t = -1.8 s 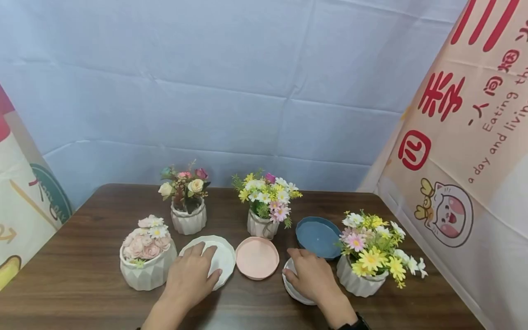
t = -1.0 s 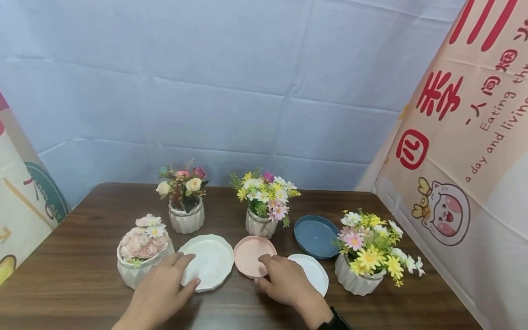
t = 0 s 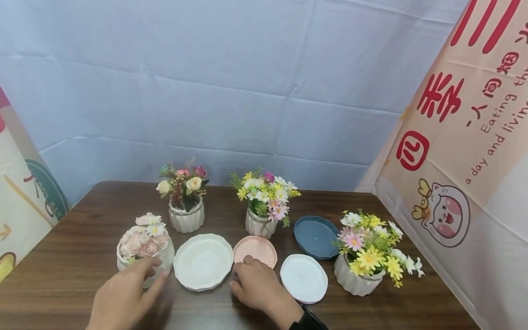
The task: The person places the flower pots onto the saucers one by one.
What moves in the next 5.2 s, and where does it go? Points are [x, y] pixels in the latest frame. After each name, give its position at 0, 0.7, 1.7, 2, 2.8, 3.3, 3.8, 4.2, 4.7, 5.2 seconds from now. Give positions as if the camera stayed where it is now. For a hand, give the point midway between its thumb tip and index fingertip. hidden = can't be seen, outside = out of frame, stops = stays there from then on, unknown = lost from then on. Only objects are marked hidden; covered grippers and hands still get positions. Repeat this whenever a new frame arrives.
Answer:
large white faceted saucer: [204, 261] [204, 261] [204, 261] [204, 261] [203, 261] [203, 262] [203, 261] [204, 265] [187, 289] [188, 288]
left hand: [172, 269] [136, 258] [142, 249] [143, 248] [143, 249] [142, 248] [142, 248] [143, 248] [146, 248] [142, 246]
right hand: [242, 281] [238, 283] [237, 271] [238, 269] [239, 272] [239, 272] [239, 271] [241, 272] [229, 283] [230, 282]

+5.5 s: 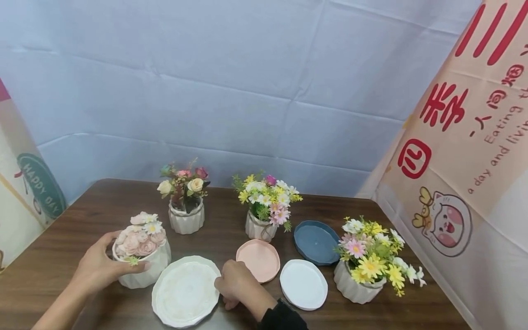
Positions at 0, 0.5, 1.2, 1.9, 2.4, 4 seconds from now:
faceted white pot with pale pink flowers: [142, 256] [145, 252] [179, 266] [188, 279] [188, 278] [129, 255]
large white faceted saucer: [186, 291] [187, 292] [186, 297] [186, 298] [186, 297] [129, 273]
left hand: [140, 247] [143, 244] [179, 260] [189, 272] [189, 273] [127, 246]
right hand: [229, 285] [228, 286] [227, 286] [227, 288] [230, 291] [174, 271]

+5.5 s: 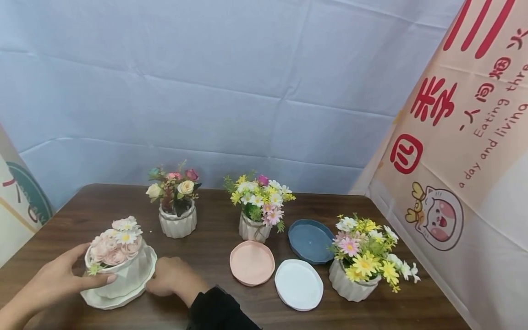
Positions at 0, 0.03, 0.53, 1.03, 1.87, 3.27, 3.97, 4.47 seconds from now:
large white faceted saucer: [119, 280] [119, 280] [101, 291] stops
left hand: [108, 256] [108, 257] [97, 277] [98, 284] unknown
right hand: [162, 285] [162, 285] [170, 272] [173, 275] [213, 269] [251, 257] [260, 255] [263, 255]

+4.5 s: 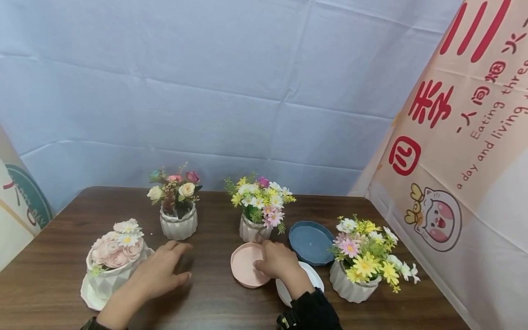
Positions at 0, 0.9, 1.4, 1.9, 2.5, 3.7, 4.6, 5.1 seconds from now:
pink saucer: [252, 265] [252, 265] [253, 265] [253, 264] [253, 264] [252, 263] [243, 265] [222, 269]
left hand: [198, 260] [191, 240] [180, 224] [179, 218] stops
right hand: [263, 256] [269, 257] [274, 256] [278, 253] [279, 253] [277, 253] [270, 258] [251, 262]

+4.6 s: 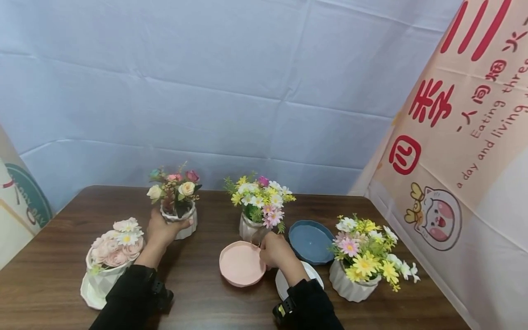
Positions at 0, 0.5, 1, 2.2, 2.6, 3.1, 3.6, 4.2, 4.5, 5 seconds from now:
ribbed white pot with multicolored roses: [177, 214] [178, 214] [177, 214] [178, 214] [179, 214] [182, 209] [191, 218] [195, 238] [194, 245] [198, 252]
pink saucer: [243, 264] [221, 268] [206, 268] [199, 262] [199, 262] [199, 263] [199, 263] [199, 268] stops
left hand: [180, 214] [181, 214] [181, 214] [181, 213] [182, 212] [186, 204] [195, 211] [198, 231] [198, 239] [202, 244]
right hand: [269, 257] [251, 262] [237, 264] [227, 261] stops

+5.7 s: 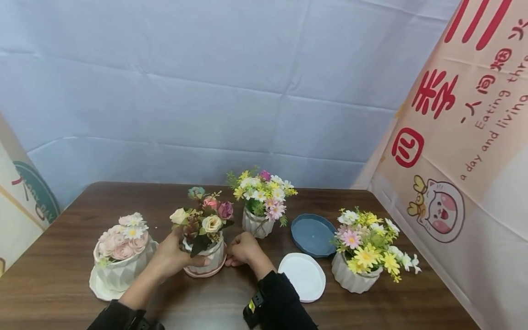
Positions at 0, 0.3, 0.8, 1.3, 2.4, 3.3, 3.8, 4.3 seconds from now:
ribbed white pot with multicolored roses: [204, 247] [204, 247] [202, 245] [200, 235] [197, 225] stops
pink saucer: [204, 263] [204, 263] [202, 260] [200, 251] [197, 242] stops
left hand: [206, 242] [206, 242] [204, 239] [200, 227] [200, 218] [198, 219] [193, 235] [199, 260]
right hand: [233, 252] [233, 252] [232, 249] [228, 239] [226, 231] [222, 241] [229, 243] [233, 250]

